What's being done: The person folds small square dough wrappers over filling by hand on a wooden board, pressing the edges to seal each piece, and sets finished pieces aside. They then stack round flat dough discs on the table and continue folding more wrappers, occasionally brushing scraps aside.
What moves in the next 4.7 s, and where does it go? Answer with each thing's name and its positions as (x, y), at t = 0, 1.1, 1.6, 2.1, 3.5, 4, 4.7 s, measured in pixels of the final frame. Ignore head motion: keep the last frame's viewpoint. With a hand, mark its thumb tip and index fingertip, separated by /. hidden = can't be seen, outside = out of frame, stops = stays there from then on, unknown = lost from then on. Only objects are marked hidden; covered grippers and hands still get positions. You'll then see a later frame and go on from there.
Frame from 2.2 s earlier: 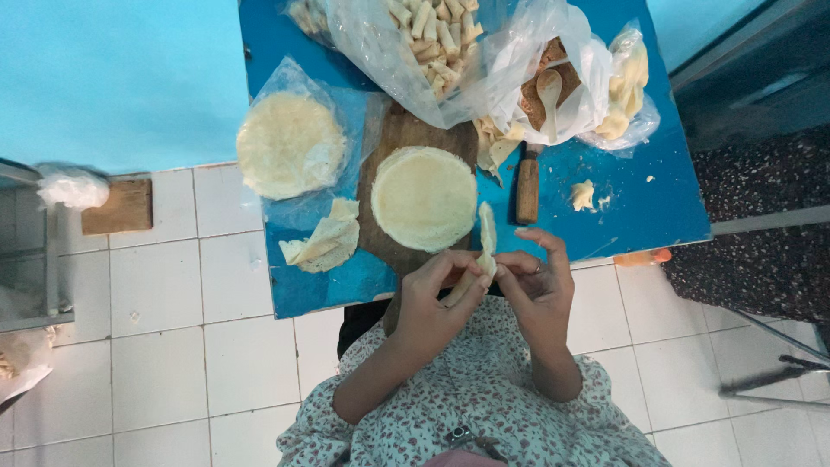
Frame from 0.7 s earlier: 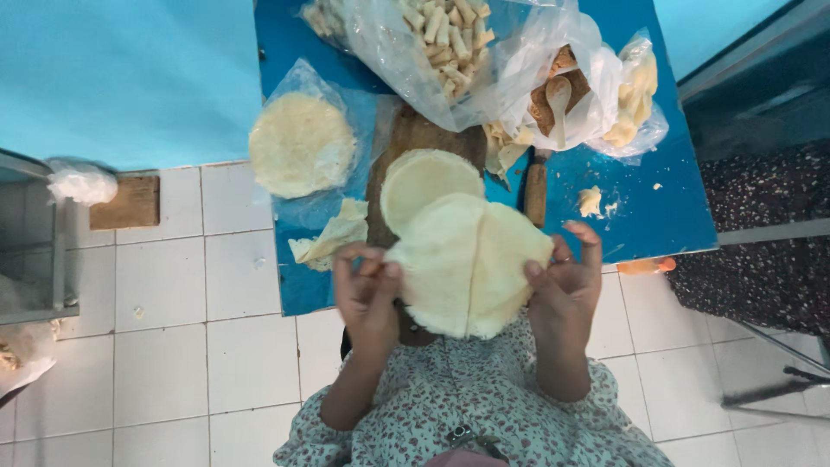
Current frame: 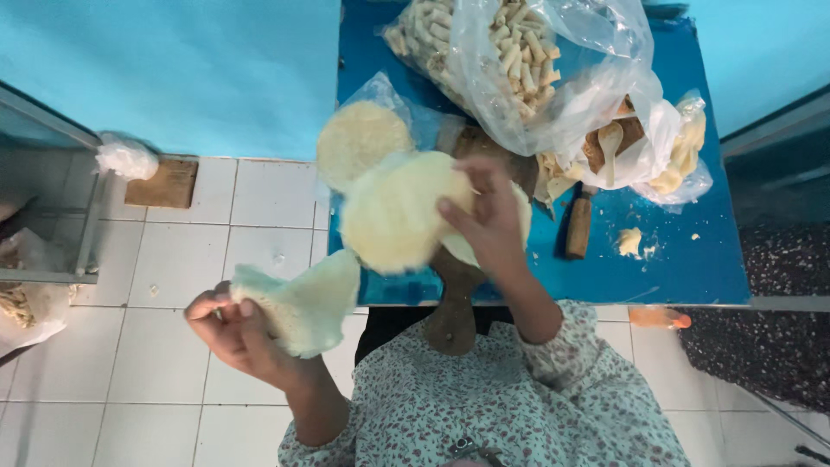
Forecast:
round dough wrapper: (405, 211) (394, 195) stops
round dough wrapper: (301, 305) (501, 279) (497, 284) (514, 332) (486, 301) (487, 296) (492, 307)
left hand: (249, 302)/(225, 300) (520, 304)/(499, 282) (513, 316)/(513, 304) (494, 298)/(496, 285) (471, 293)/(476, 288) (491, 296)/(475, 297) (475, 297)/(462, 282)
right hand: (436, 208)/(454, 168) (526, 288)/(562, 245) (516, 287)/(545, 238) (533, 302)/(560, 255) (510, 301)/(540, 257) (501, 303)/(539, 253) (518, 299)/(553, 258)

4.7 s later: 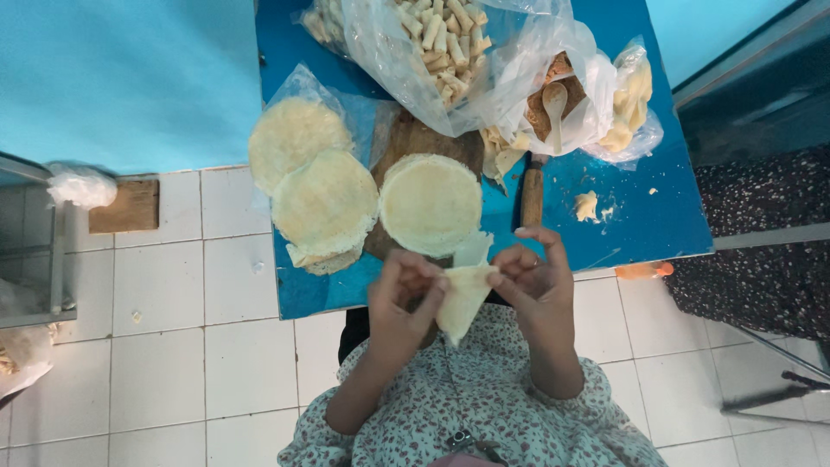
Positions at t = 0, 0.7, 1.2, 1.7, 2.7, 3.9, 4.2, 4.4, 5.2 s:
round dough wrapper: (463, 291) (470, 294) (415, 282) (341, 245) (308, 230) (350, 245) (373, 247) (402, 270) (463, 280)
round dough wrapper: hidden hidden (484, 278) (563, 250) (433, 197) stops
left hand: (444, 283)/(430, 270) (461, 289)/(454, 291) (367, 257)/(377, 275) (315, 222)/(311, 237) (393, 212)/(401, 208) (324, 237)/(333, 217) (351, 232)/(345, 230) (383, 234)/(379, 240) (436, 266)/(441, 248)
right hand: (489, 278)/(518, 232) (475, 286)/(489, 246) (522, 252)/(555, 225) (585, 240)/(613, 222) (467, 208)/(469, 192) (478, 251)/(468, 241) (435, 281)/(444, 248) (416, 301)/(427, 273) (466, 275)/(496, 207)

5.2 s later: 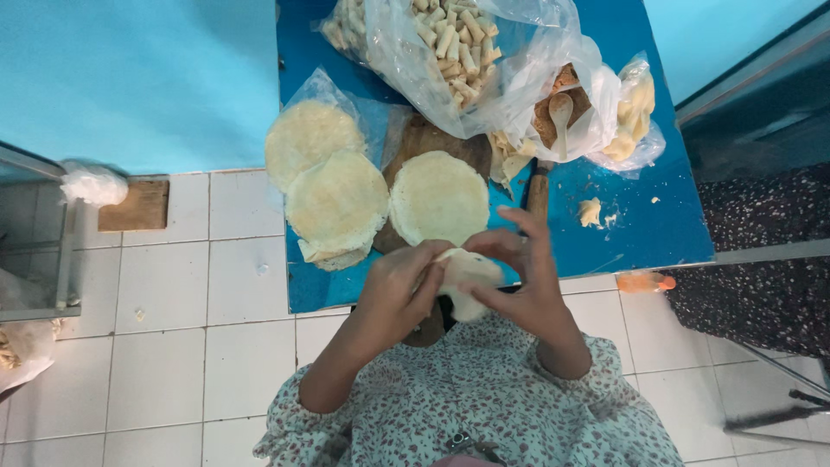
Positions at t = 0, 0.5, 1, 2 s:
round dough wrapper: (337, 202) (337, 202) (337, 202) (405, 233)
round dough wrapper: (468, 280) (450, 202) stops
left hand: (442, 266)/(447, 249) (409, 185)/(412, 174) (402, 244)/(410, 236) (412, 218)/(398, 210)
right hand: (470, 277)/(502, 210) (518, 178)/(532, 135) (492, 234)/(480, 215) (443, 274)/(472, 225)

